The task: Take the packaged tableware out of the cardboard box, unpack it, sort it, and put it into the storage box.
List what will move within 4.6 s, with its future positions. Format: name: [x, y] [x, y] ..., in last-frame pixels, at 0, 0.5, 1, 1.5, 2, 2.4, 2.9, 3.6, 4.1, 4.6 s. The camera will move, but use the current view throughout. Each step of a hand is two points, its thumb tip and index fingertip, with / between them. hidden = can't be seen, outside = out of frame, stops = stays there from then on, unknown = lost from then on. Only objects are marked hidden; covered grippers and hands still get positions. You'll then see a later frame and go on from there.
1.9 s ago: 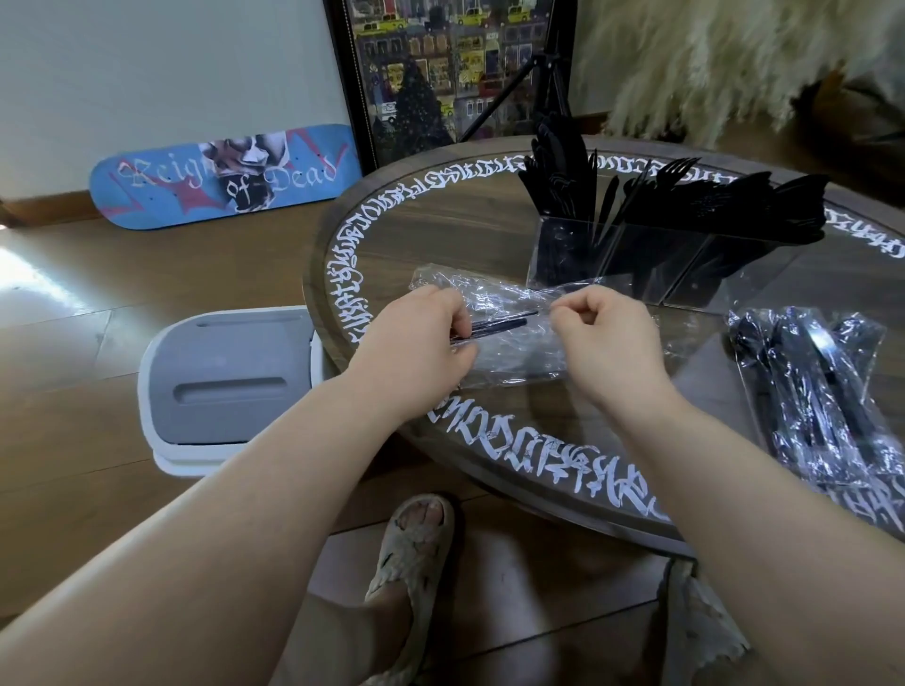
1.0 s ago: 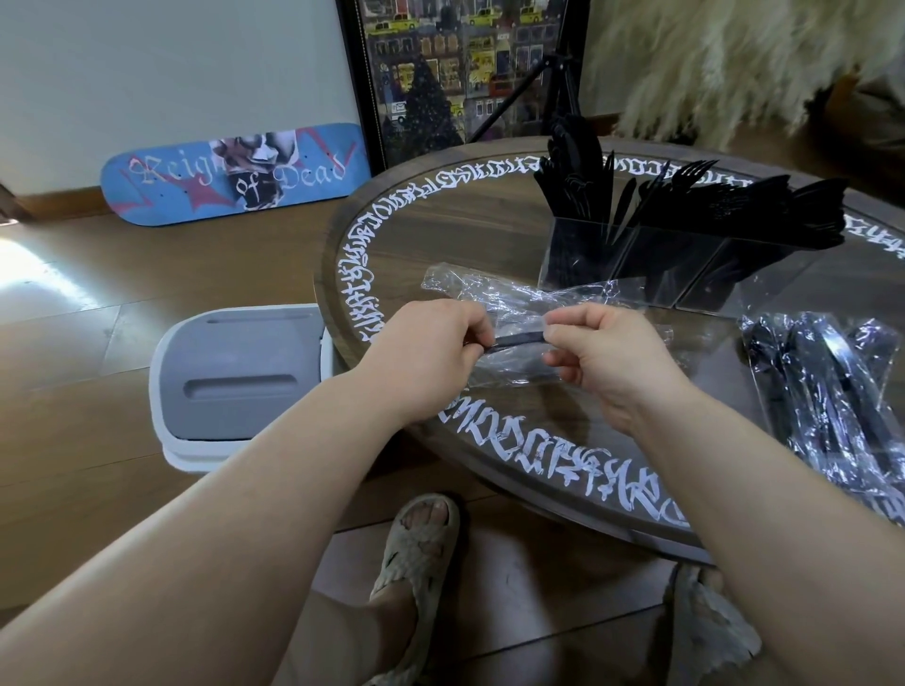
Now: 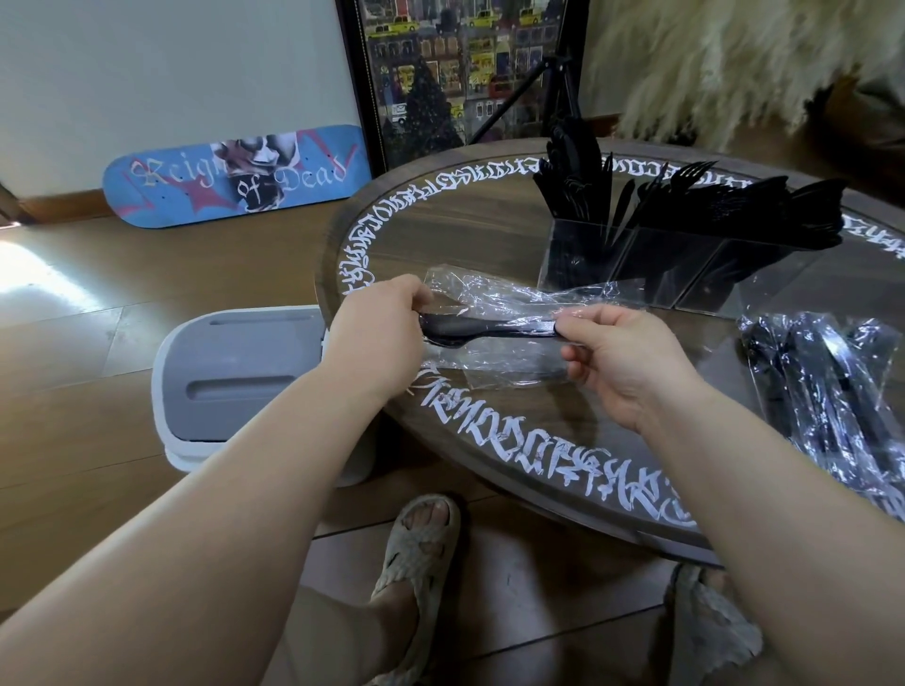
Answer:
clear plastic cutlery wrapper: [460, 327] [410, 331] [429, 344] hidden hidden hidden hidden hidden hidden hidden
black plastic knife: [488, 327] [538, 332] [620, 277] [519, 327] [542, 354] [533, 316] [630, 76] [625, 152] hidden hidden
black plastic fork: [488, 328] [538, 332] [620, 278] [524, 334] [547, 366] [579, 335] [762, 239] [717, 294] [749, 281] [753, 67]
black plastic spoon: [485, 330] [538, 334] [620, 280] [524, 334] [550, 361] [593, 339] [781, 240] [729, 292] [749, 283] [800, 274]
left hand: [402, 307]/[426, 290] [484, 346]/[503, 314] [497, 366]/[500, 334] [488, 270]/[481, 287] [513, 294]/[525, 301] [517, 254]/[532, 253] [615, 15]/outside [618, 150]/[617, 104] [758, 218]/[780, 209] outside
right hand: [552, 325]/[555, 320] [586, 320]/[584, 318] [694, 261]/[704, 261] [567, 364]/[552, 347] [534, 312]/[516, 292] [588, 289]/[579, 303] [801, 167]/[790, 168] [738, 239]/[750, 228] [754, 233]/[761, 212] [856, 210]/[863, 167]

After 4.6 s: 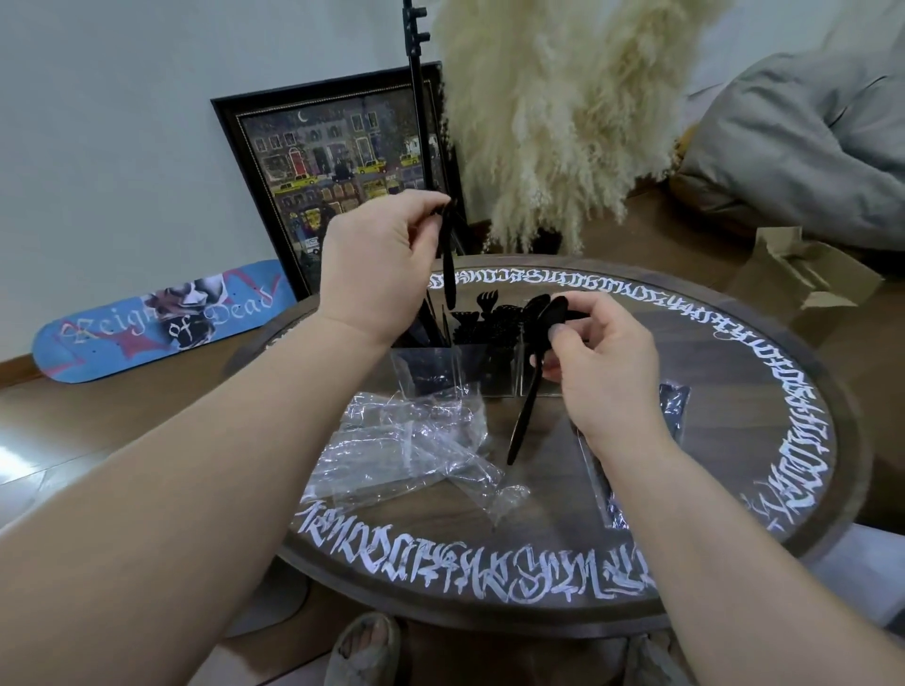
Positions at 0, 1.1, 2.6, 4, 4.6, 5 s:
black plastic spoon: [534, 379] [613, 275] hidden hidden hidden hidden
clear plastic cutlery wrapper: hidden hidden [658, 454] [412, 467] [377, 447] [359, 451]
black plastic knife: hidden hidden hidden [407, 470] [373, 449] [353, 453]
left hand: [433, 210]/[444, 188] [554, 329]/[545, 291] [631, 524]/[634, 445] [391, 459]/[392, 452] [362, 427]/[350, 451] [342, 427]/[319, 472]
right hand: [558, 328]/[543, 304] [670, 253]/[660, 247] [673, 480]/[697, 490] [450, 445]/[436, 433] [389, 428]/[382, 440] [372, 422]/[368, 429]

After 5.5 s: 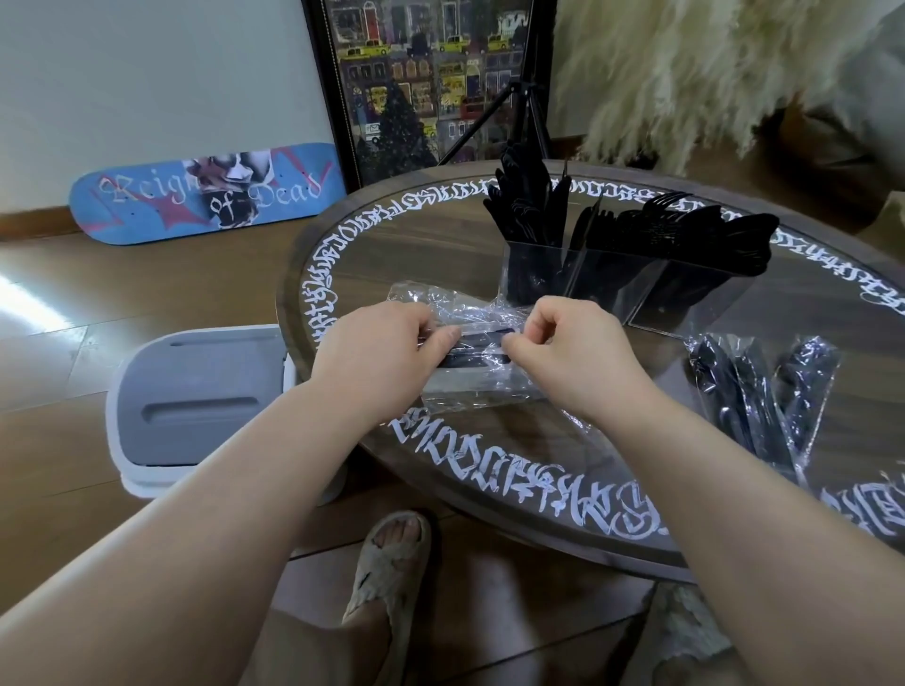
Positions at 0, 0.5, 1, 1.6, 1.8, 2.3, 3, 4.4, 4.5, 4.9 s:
clear plastic cutlery wrapper: [474, 347] [474, 346] [474, 341] [476, 344] [476, 341] [480, 342] [470, 335] [414, 361] [417, 362] [445, 363]
black plastic knife: [474, 347] [474, 342] [474, 338] [476, 340] [476, 337] [483, 342] [478, 335] [588, 293] [600, 278] [529, 292]
black plastic fork: hidden hidden hidden hidden hidden hidden [478, 337] [588, 296] [600, 281] [532, 296]
black plastic spoon: hidden hidden hidden hidden hidden hidden [475, 338] [585, 299] [597, 284] [532, 298]
left hand: [457, 316]/[428, 344] [475, 336]/[444, 342] [461, 330]/[444, 335] [455, 329]/[438, 344] [456, 316]/[439, 347] [460, 322]/[448, 329] [394, 311]/[415, 303] [466, 389]/[467, 348] [472, 391]/[470, 349] [472, 265]/[467, 283]
right hand: [506, 333]/[527, 350] [508, 322]/[528, 354] [537, 335]/[530, 323] [521, 340]/[507, 345] [541, 317]/[521, 326] [532, 324]/[517, 339] [549, 324]/[534, 327] [636, 276]/[642, 279] [656, 264]/[661, 267] [587, 312]/[596, 315]

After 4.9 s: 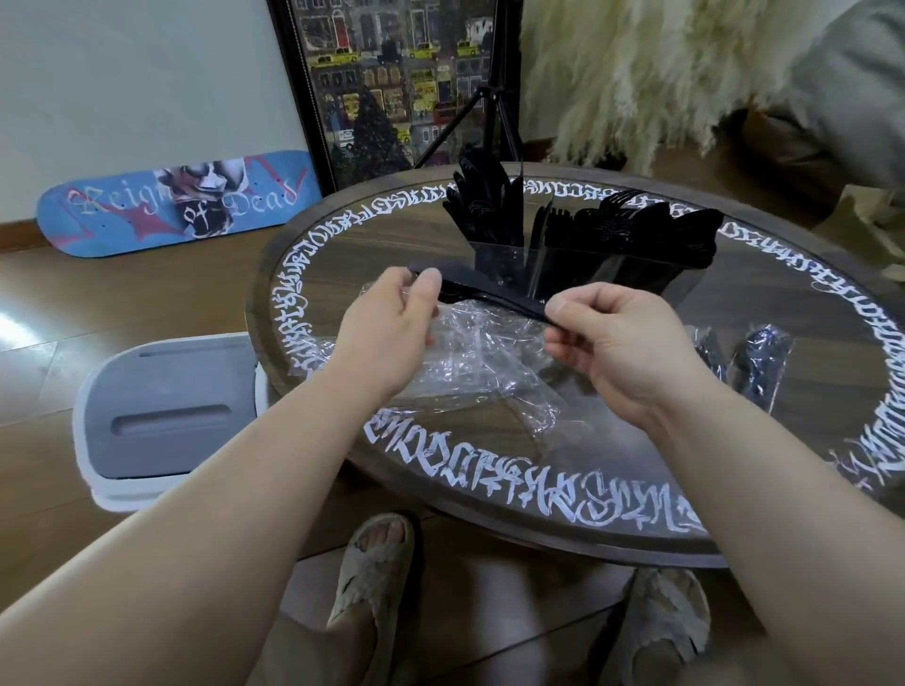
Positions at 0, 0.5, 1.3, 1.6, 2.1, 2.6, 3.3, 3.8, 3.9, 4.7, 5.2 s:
black plastic knife: [488, 290] [481, 337] [475, 363] [473, 357] [464, 323] [463, 118] [507, 180] hidden hidden hidden hidden
black plastic fork: [491, 294] [485, 339] [503, 335] [498, 317] [552, 327] [579, 295] [601, 311] [588, 325] [588, 328] [591, 184] hidden
black plastic spoon: [491, 296] [485, 339] [503, 339] [498, 320] [555, 324] [589, 299] [601, 314] [601, 332] [603, 335] [672, 264] [795, 152]
left hand: [431, 266]/[430, 284] [461, 290]/[443, 285] [465, 306]/[472, 283] [474, 311]/[473, 284] [440, 265]/[471, 268] [431, 95]/[449, 85] [516, 202]/[491, 203] [571, 259]/[581, 254] [569, 264]/[585, 260] [590, 127]/[589, 124] [615, 212]/[596, 186]
right hand: [544, 308]/[550, 310] [510, 366]/[479, 346] [500, 317]/[462, 285] [484, 313]/[468, 315] [545, 275]/[520, 276] [589, 240]/[571, 240] [586, 252]/[586, 260] [582, 272]/[568, 281] [586, 276]/[562, 280] [731, 199]/[743, 195] [898, 116]/[895, 97]

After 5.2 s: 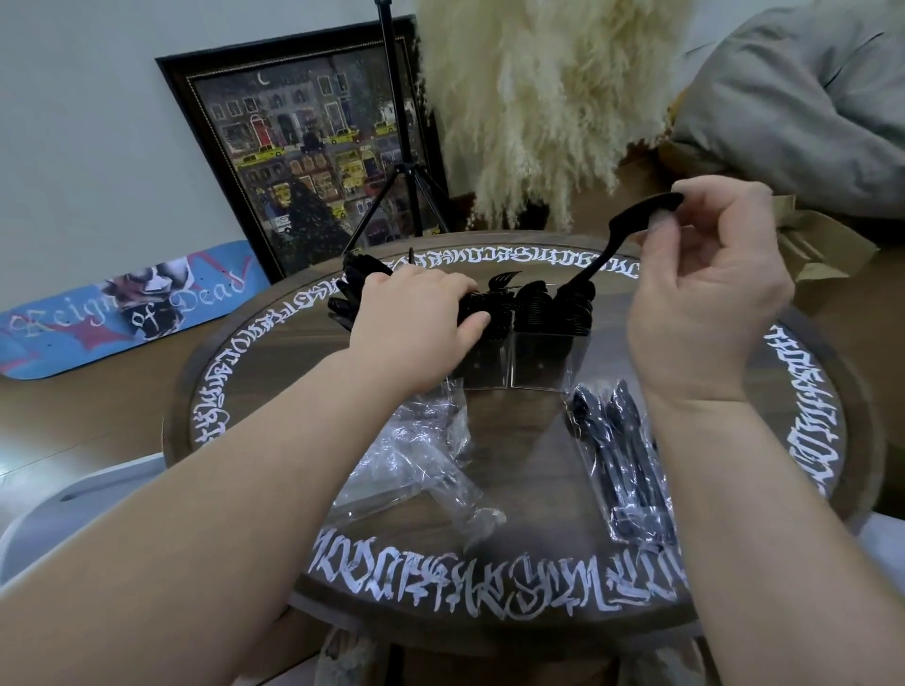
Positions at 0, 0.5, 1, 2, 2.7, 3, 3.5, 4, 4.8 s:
black plastic spoon: [608, 248] [573, 269] [551, 293] hidden hidden hidden hidden hidden hidden
wrapped black cutlery set: hidden hidden hidden [668, 424] [623, 390] [557, 438] [438, 452] [401, 440] [389, 457]
left hand: [487, 301]/[472, 274] [495, 313]/[476, 284] [493, 316]/[478, 282] [641, 515]/[640, 443] [610, 444]/[598, 414] [567, 448]/[557, 418] [424, 455]/[415, 463] [383, 439]/[374, 441] [370, 430]/[358, 452]
right hand: [678, 213]/[672, 196] [606, 252]/[600, 247] [587, 296]/[562, 254] [650, 437]/[700, 462] [674, 432]/[666, 426] [586, 458]/[571, 452] [489, 433]/[477, 447] [430, 436]/[426, 442] [408, 440]/[400, 450]

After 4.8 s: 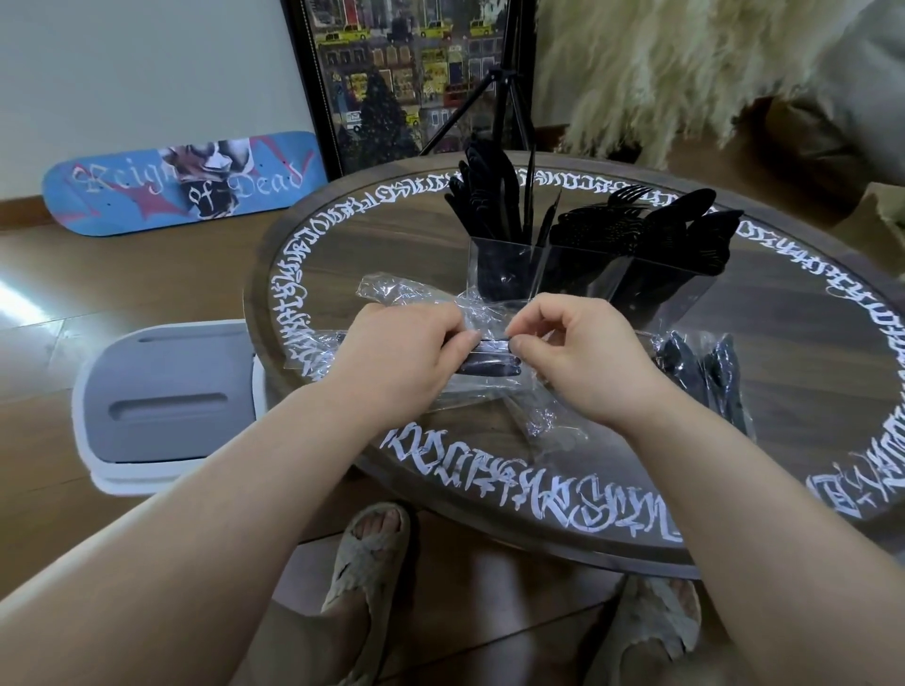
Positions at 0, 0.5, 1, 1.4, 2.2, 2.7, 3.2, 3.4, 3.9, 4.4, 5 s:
wrapped black cutlery set: [478, 356] [478, 343] [475, 357] [477, 342] [487, 340] [489, 332] [480, 314] [481, 309] [487, 312] [490, 305] [494, 317]
left hand: [478, 320]/[456, 342] [470, 311]/[444, 351] [481, 329]/[440, 348] [467, 310]/[433, 343] [478, 335]/[470, 339] [474, 321]/[471, 324] [389, 304]/[411, 287] [393, 286]/[411, 278] [400, 299]/[410, 301] [383, 296]/[391, 296] [422, 311]/[437, 260]
right hand: [511, 339]/[506, 345] [513, 311]/[508, 314] [497, 331]/[525, 344] [550, 301]/[543, 304] [531, 312]/[522, 333] [532, 322]/[523, 325] [573, 311]/[567, 307] [573, 311]/[561, 308] [567, 300]/[572, 302] [576, 289]/[584, 297] [568, 300]/[572, 304]

